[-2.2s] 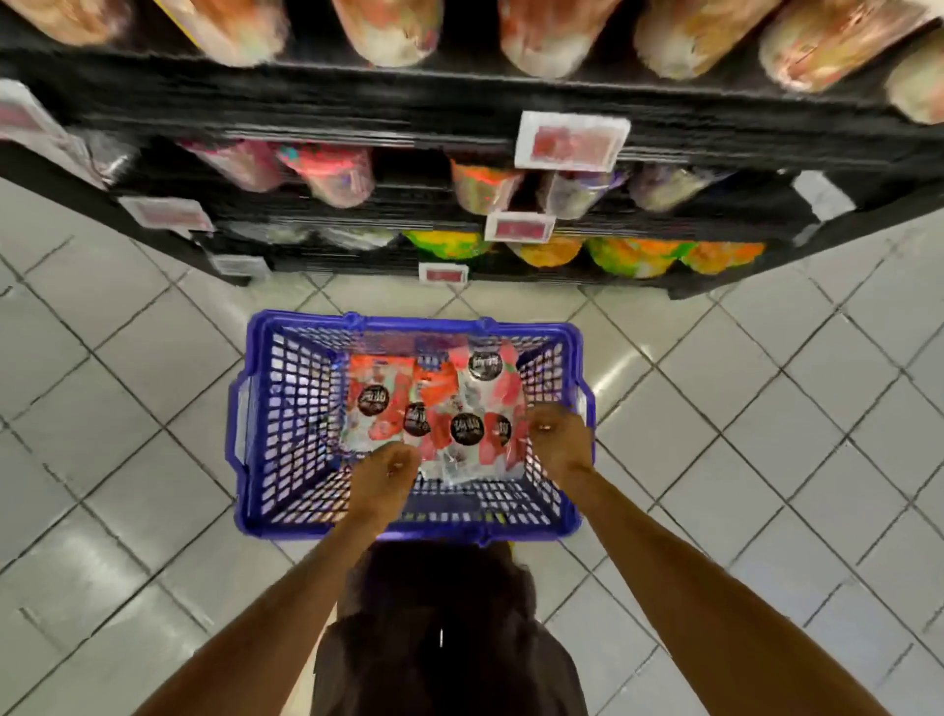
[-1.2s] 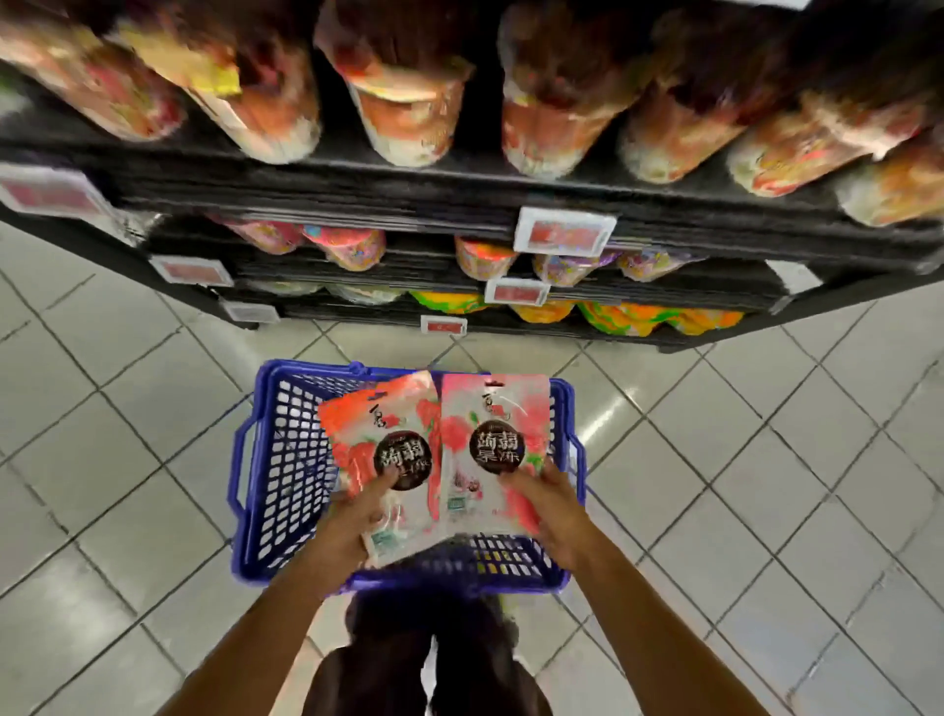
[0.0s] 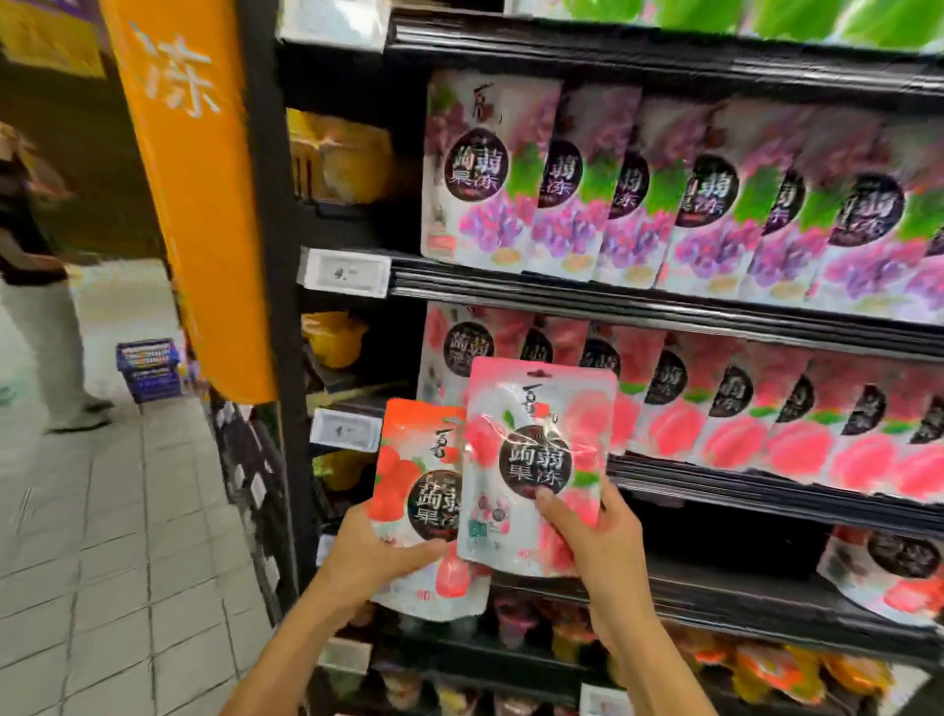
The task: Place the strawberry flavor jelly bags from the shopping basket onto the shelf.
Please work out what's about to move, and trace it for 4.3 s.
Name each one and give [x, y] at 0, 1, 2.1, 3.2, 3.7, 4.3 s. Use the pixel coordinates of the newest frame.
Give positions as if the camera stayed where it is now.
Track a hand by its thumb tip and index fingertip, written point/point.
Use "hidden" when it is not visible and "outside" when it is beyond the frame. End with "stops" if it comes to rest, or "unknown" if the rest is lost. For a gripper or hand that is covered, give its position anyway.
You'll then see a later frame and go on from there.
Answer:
pink peach jelly bag: [534, 465] [424, 362] [410, 360] [419, 356] stops
red strawberry jelly bag: [428, 509] [436, 525] [446, 531] [449, 535] [507, 558] [795, 625]
left hand: [444, 552]/[432, 513] [436, 551]/[433, 510] [445, 567]/[439, 529] [447, 570]/[443, 528] [502, 598]/[503, 559] [779, 630]/[770, 614]
right hand: [535, 496]/[550, 474] [410, 368]/[436, 360] [417, 402]/[448, 362] [425, 398]/[469, 368] [545, 503]/[579, 486] [826, 651]/[835, 636]

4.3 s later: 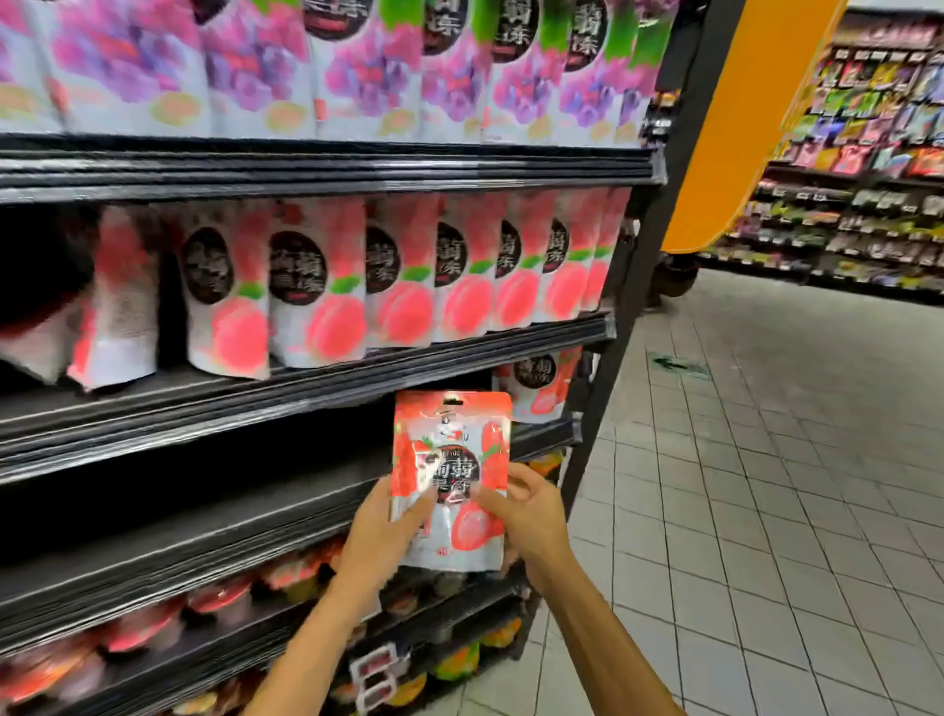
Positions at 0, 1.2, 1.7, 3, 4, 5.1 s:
red strawberry jelly bag: [450, 478] [504, 397] stops
pink peach jelly bag: [37, 337] [37, 337] [37, 337] [37, 337] [59, 356] [84, 315]
left hand: [433, 492]/[427, 481] [523, 446]/[518, 415] [476, 431]/[481, 409] outside/[13, 379] outside [67, 401]/[24, 353]
right hand: [469, 491]/[476, 473] [527, 408]/[539, 393] [512, 394]/[516, 384] [179, 320]/[199, 316] [44, 363]/[39, 380] [102, 348]/[105, 313]

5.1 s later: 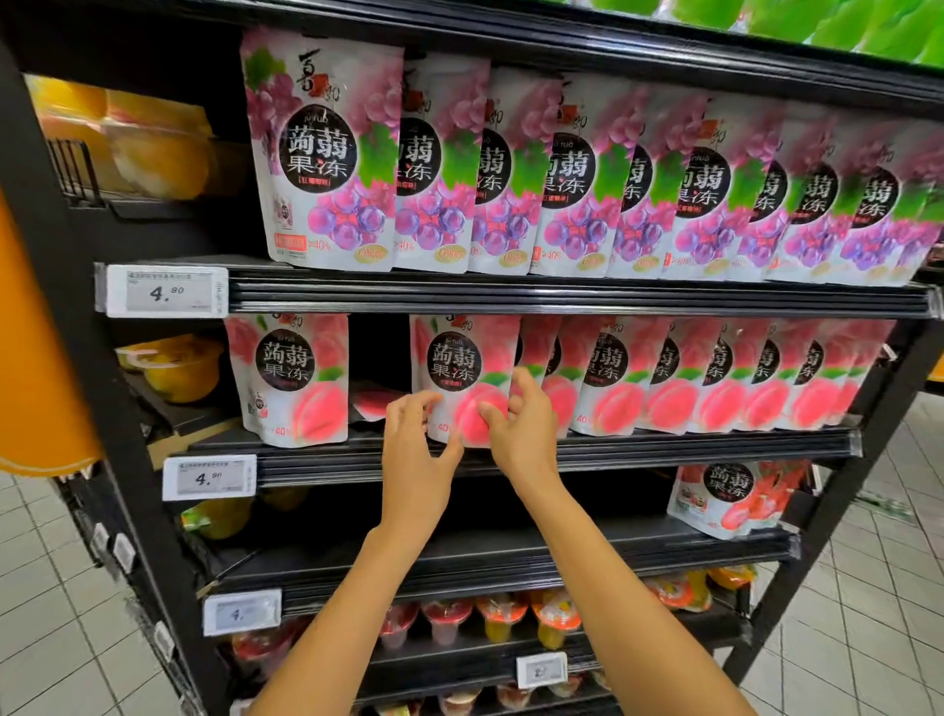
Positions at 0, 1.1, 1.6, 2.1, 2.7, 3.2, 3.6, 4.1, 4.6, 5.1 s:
pink peach jelly bag: [376, 402] [376, 402] [376, 402] [371, 399] [374, 382] [395, 374] [397, 377] [394, 375] [399, 375] [399, 369]
left hand: [459, 432]/[448, 397] [470, 425]/[438, 395] [342, 444]/[345, 426] [328, 439]/[332, 422] [330, 441]/[332, 425] [357, 418]/[364, 411] [388, 446]/[368, 399] [377, 442]/[371, 397] [380, 451]/[382, 406] [419, 494]/[436, 467]
right hand: [482, 400]/[490, 378] [497, 409]/[501, 407] [384, 407]/[382, 423] [375, 406]/[369, 407] [386, 382]/[379, 381] [431, 410]/[435, 413] [409, 446]/[414, 386] [412, 417]/[426, 403] [437, 406]/[451, 384] [481, 471]/[490, 461]

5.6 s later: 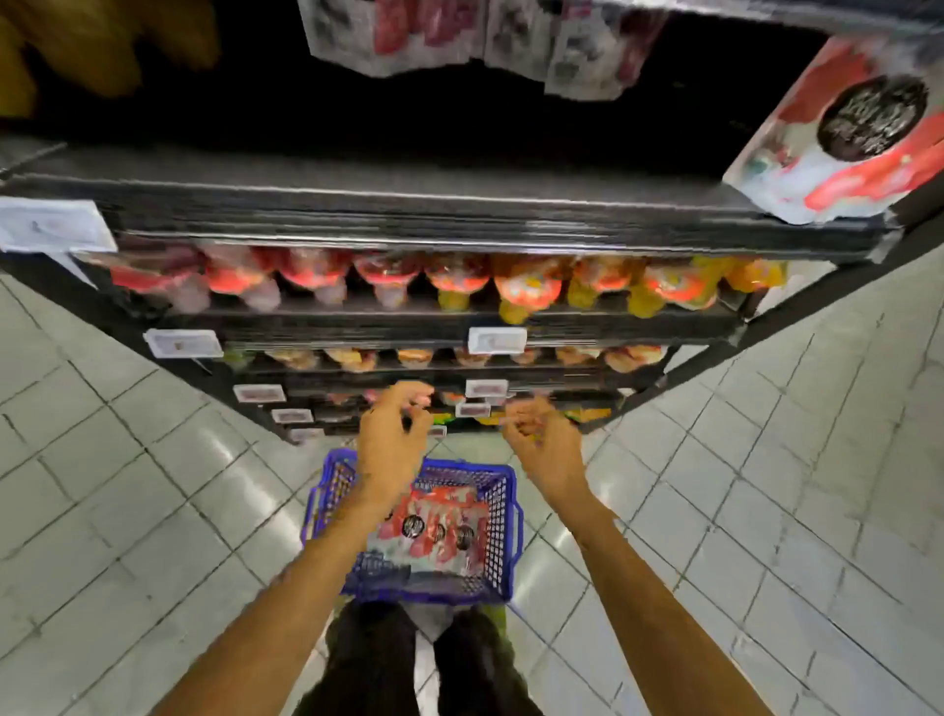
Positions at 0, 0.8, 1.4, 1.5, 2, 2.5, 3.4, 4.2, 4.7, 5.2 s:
red strawberry jelly bag: hidden [420, 527] [442, 524] [457, 516] [587, 442] [781, 337] [804, 161] [760, 155] [782, 145] [782, 145]
red strawberry jelly bag: hidden [391, 510] [399, 523] [407, 518] [455, 423] [579, 295] [637, 188] [663, 172] [683, 167] [704, 137]
left hand: [416, 408]/[429, 395] [391, 523]/[385, 520] [407, 523]/[396, 518] [414, 519]/[404, 512] [455, 452]/[440, 402] [586, 335]/[561, 259] [646, 207]/[616, 160] [673, 181]/[651, 133] [692, 181]/[667, 132] [693, 118]/[634, 67]
right hand: [504, 424]/[505, 420] [441, 530]/[444, 540] [442, 522]/[441, 525] [452, 514]/[455, 517] [547, 476]/[554, 455] [721, 369]/[731, 347] [789, 165]/[811, 166] [747, 205]/[787, 171] [782, 193]/[835, 169] [713, 165]/[743, 132]

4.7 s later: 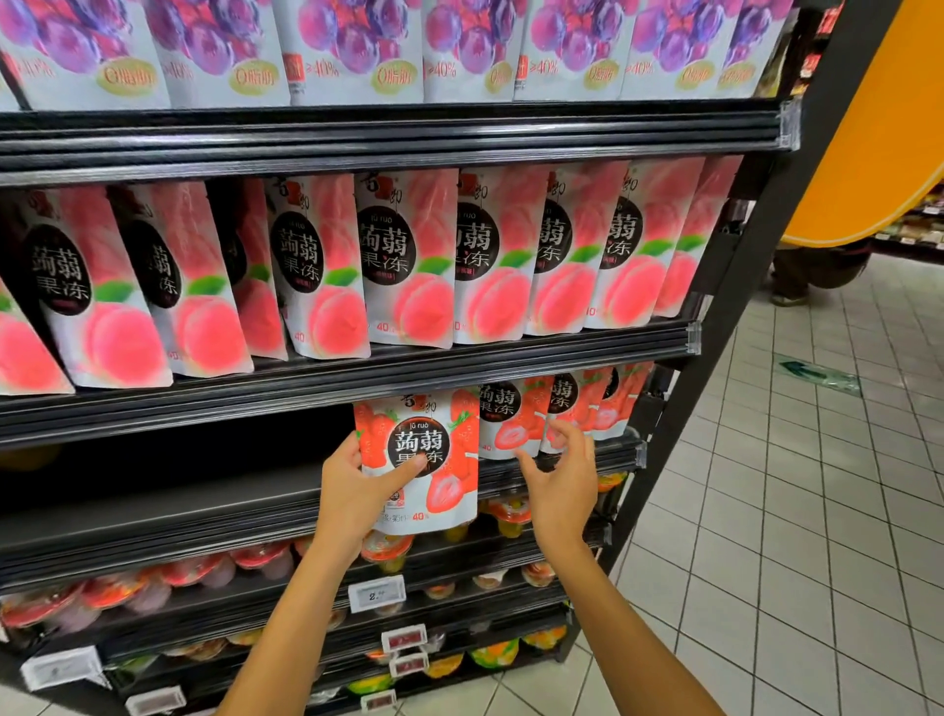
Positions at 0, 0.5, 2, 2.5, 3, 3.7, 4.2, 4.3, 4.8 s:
red strawberry jelly bag: [419, 455] [432, 430] [450, 411] stops
red strawberry jelly bag: hidden hidden outside outside outside outside [343, 670] [333, 646] [360, 534]
red strawberry jelly bag: hidden hidden outside outside outside outside [261, 657] [257, 625] [236, 536]
left hand: [426, 464]/[400, 436] [411, 427]/[376, 400] outside/[322, 709] outside outside outside [234, 711]/[230, 708] [230, 677]/[223, 682] [221, 578]/[231, 547]
right hand: [517, 445]/[544, 424] [446, 446]/[454, 424] [412, 705]/[416, 692] outside outside outside outside outside [358, 574]/[374, 554]

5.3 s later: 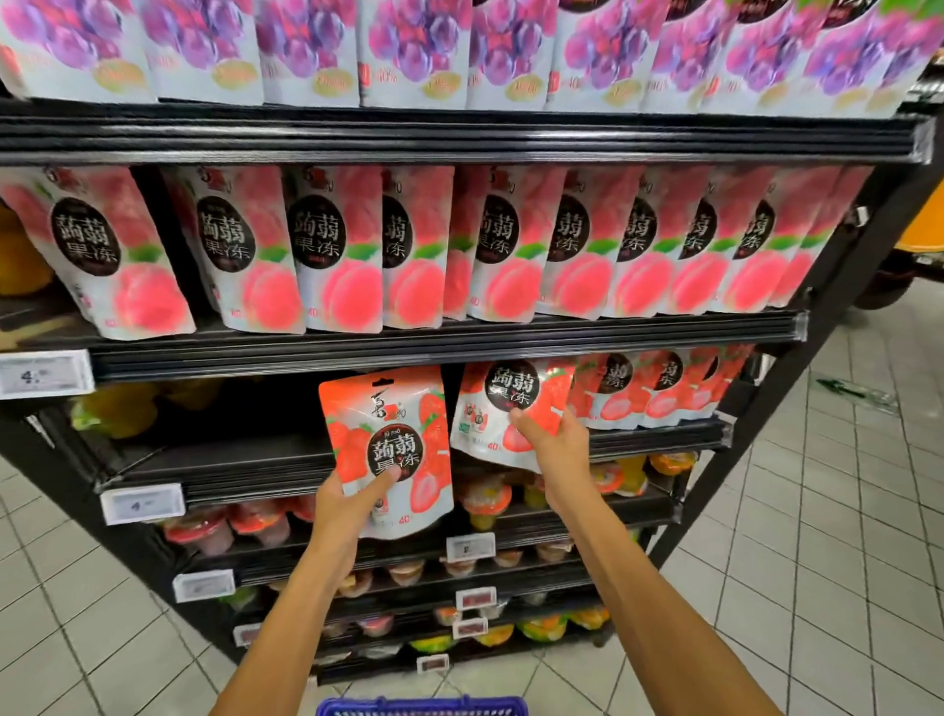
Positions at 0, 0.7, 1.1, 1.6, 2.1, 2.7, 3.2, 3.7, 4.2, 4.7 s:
red strawberry jelly bag: [510, 409] [485, 401] [485, 398] [492, 397] [492, 397] [492, 397] [492, 397] [492, 397] [492, 397] hidden
red strawberry jelly bag: [389, 452] [387, 450] [393, 453] [412, 447] [389, 442] [403, 408] [422, 405] [438, 399] [438, 399] hidden
left hand: [397, 471]/[386, 454] [394, 469]/[385, 453] [398, 476]/[388, 459] [410, 465]/[401, 448] [383, 450]/[349, 416] [411, 453]/[385, 411] [425, 457]/[400, 412] [445, 458]/[419, 407] [400, 531]/[404, 505] outside
right hand: [512, 413]/[522, 405] [488, 442]/[499, 417] [494, 430]/[508, 412] [439, 476]/[441, 450] [420, 461]/[422, 438] [441, 426]/[438, 402] [513, 425]/[525, 416] [538, 413]/[538, 415] [525, 534]/[529, 531] outside

